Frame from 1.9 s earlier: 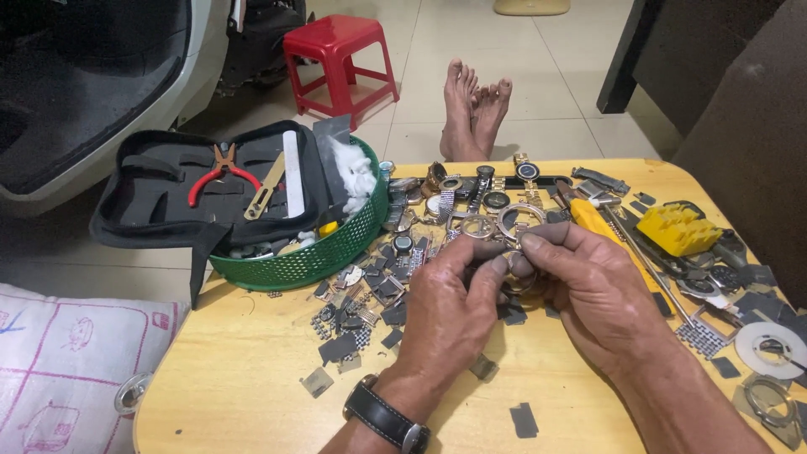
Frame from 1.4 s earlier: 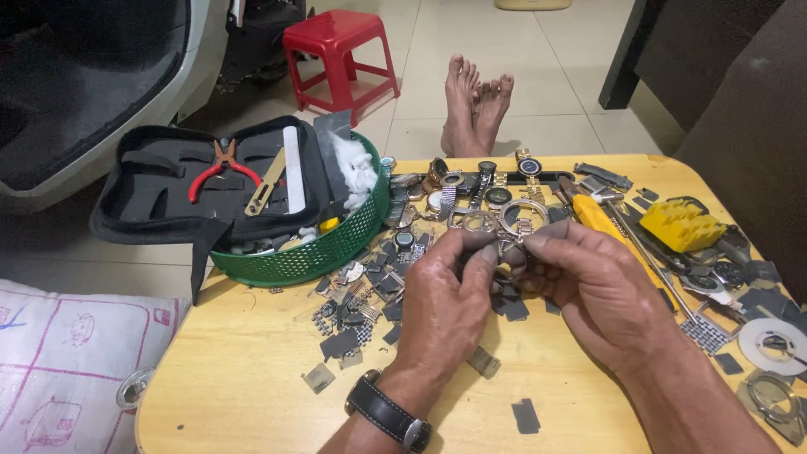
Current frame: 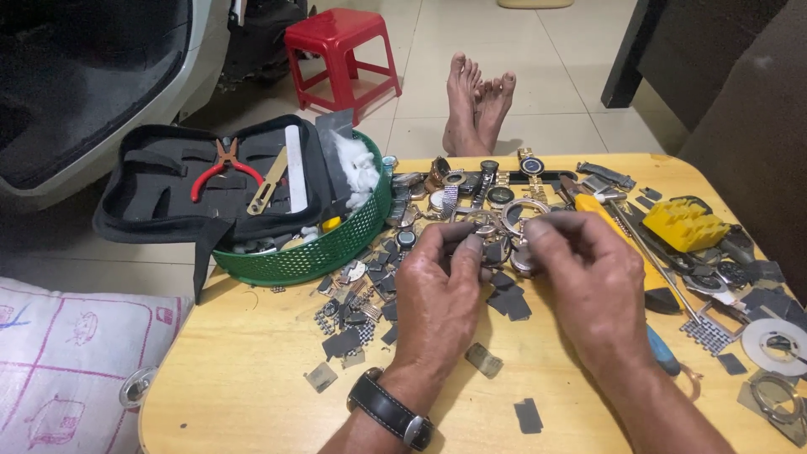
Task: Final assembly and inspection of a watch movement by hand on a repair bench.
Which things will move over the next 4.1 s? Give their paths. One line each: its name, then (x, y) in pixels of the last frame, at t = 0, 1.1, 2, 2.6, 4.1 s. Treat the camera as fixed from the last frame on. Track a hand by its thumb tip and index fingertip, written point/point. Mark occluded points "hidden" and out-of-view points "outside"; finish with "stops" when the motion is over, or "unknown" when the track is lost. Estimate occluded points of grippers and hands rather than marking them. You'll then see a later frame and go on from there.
small metal watch case: (484, 235) (484, 232) (520, 261) stops
small dark sandpaper piece: hidden (505, 290) (537, 260) (529, 253) (543, 256)
left hand: (479, 248)/(478, 231) (477, 245)/(475, 227) (507, 266)/(512, 255) (516, 268)/(522, 259) (504, 268)/(513, 244)
right hand: (534, 236)/(534, 225) (496, 304)/(516, 284) (550, 252)/(549, 235) (538, 258)/(531, 253) (549, 263)/(529, 259)

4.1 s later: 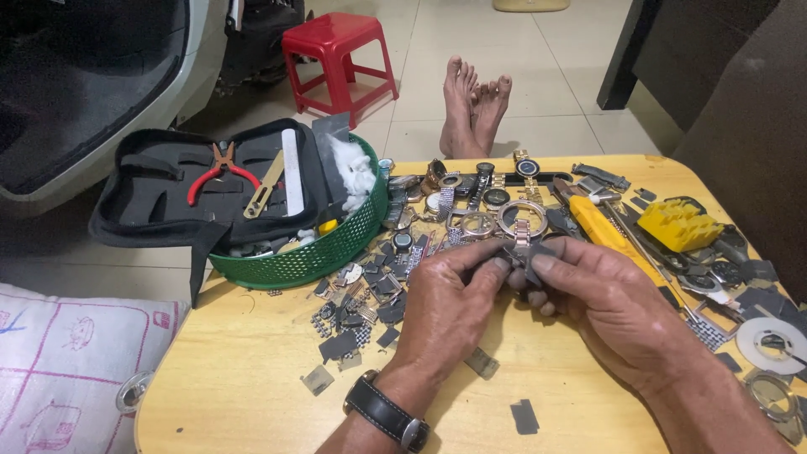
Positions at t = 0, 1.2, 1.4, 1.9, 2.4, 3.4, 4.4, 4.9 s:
small metal watch case: (516, 257) (510, 265) (519, 263) (521, 259) (500, 257) (509, 266) (511, 275) (513, 272)
small dark sandpaper piece: (540, 257) (541, 271) (537, 264) (552, 238) (522, 261) (518, 258) (520, 268) (523, 267)
left hand: (501, 269)/(510, 246) (495, 254)/(505, 273) (503, 259)/(512, 283) (508, 267)/(512, 257) (491, 252)/(475, 213) (499, 267)/(511, 281) (494, 275)/(507, 242) (496, 272)/(519, 268)
right hand: (546, 265)/(526, 260) (550, 268)/(548, 270) (552, 261)/(546, 261) (555, 251)/(547, 236) (534, 271)/(535, 260) (527, 274)/(526, 260) (528, 281)/(510, 271) (527, 287)/(517, 274)

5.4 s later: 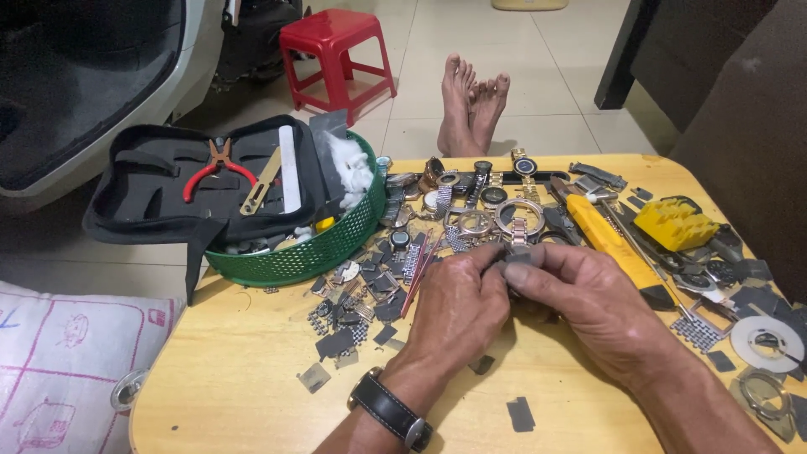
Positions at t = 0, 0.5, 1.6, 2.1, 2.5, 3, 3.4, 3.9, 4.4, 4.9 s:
left hand: (497, 270)/(520, 271) (497, 271)/(521, 273) (494, 270)/(515, 274) (493, 269)/(515, 275) (493, 270)/(516, 270) (490, 268)/(511, 270) (486, 269)/(503, 248) (488, 278)/(504, 252) (487, 280)/(506, 248) (483, 281)/(504, 245)
right hand: (521, 282)/(514, 275) (521, 274)/(510, 271) (527, 266)/(512, 270) (519, 260)/(517, 275) (524, 265)/(511, 268) (533, 259)/(516, 253) (542, 252)/(524, 268) (520, 253)/(519, 278) stops

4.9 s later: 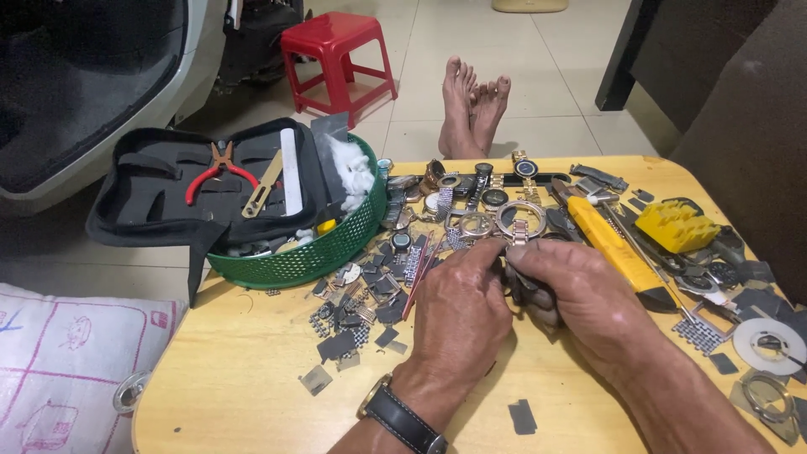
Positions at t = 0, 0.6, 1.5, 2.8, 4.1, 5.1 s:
small dark sandpaper piece: (516, 271) (518, 277) (552, 261) (505, 255) (504, 252) (506, 248)
left hand: (484, 283)/(506, 247) (484, 281)/(502, 243) (485, 268)/(498, 246) (480, 272)/(500, 268) (485, 274)/(502, 270) (489, 273)/(510, 273)
right hand: (519, 256)/(519, 275) (517, 257)/(515, 276) (580, 222)/(560, 242) (518, 266)/(501, 278) (516, 265)/(503, 282) (515, 259)/(510, 288)

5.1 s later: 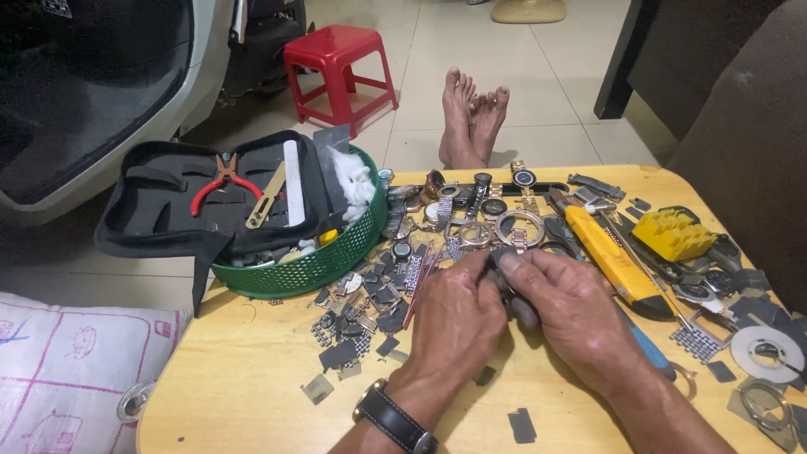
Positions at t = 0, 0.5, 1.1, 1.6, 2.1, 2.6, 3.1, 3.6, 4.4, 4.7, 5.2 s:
small metal watch case: (499, 276) (499, 275) (502, 269) (500, 271) (489, 266) (500, 275) (507, 279) (509, 278) (513, 285) (505, 279) (511, 279)
small dark sandpaper piece: (502, 255) (502, 254) (507, 251) (515, 262) (502, 274) (502, 259) stops
left hand: (485, 280)/(506, 280) (485, 279)/(501, 262) (488, 274)/(497, 247) (481, 273)/(488, 254) (472, 279)/(475, 243) (494, 275)/(508, 283) (496, 281)/(501, 301) (499, 279)/(509, 294) stops
right hand: (511, 266)/(506, 294) (512, 265)/(511, 293) (517, 257)/(512, 288) (524, 269)/(512, 272) (512, 274)/(504, 278) (514, 264)/(506, 280) (515, 259)/(515, 289) (520, 256)/(513, 291) (518, 254)/(508, 287) (515, 263)/(505, 284) (513, 255)/(510, 291)

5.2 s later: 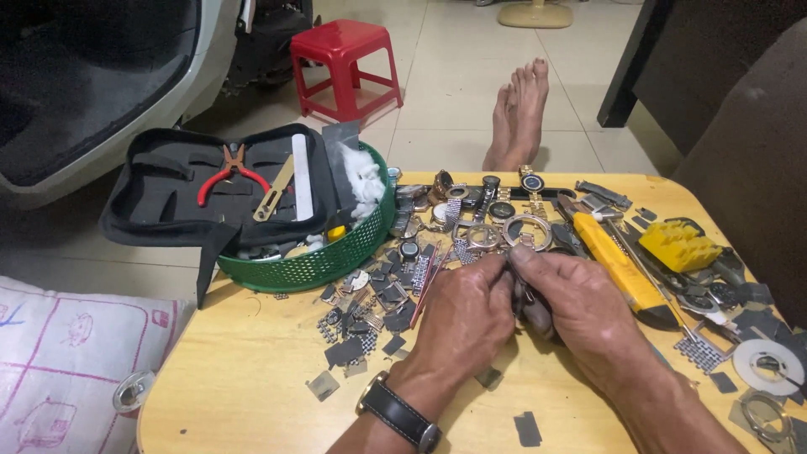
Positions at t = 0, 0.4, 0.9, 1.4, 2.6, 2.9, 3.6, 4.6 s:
small dark sandpaper piece: (512, 255) (510, 254) (516, 250) (516, 251) (528, 261) (517, 263) (509, 263) (502, 254)
left hand: (504, 281)/(515, 296) (502, 275)/(511, 292) (502, 281)/(512, 296) (504, 276)/(519, 291) (493, 274)/(514, 264) (492, 273)/(512, 262) (494, 278)/(512, 280) (499, 270)/(508, 259)
right hand: (521, 256)/(516, 292) (521, 258)/(514, 292) (524, 249)/(516, 286) (527, 251)/(518, 278) (541, 257)/(526, 268) (535, 263)/(528, 278) (525, 271)/(517, 285) (532, 256)/(520, 274)

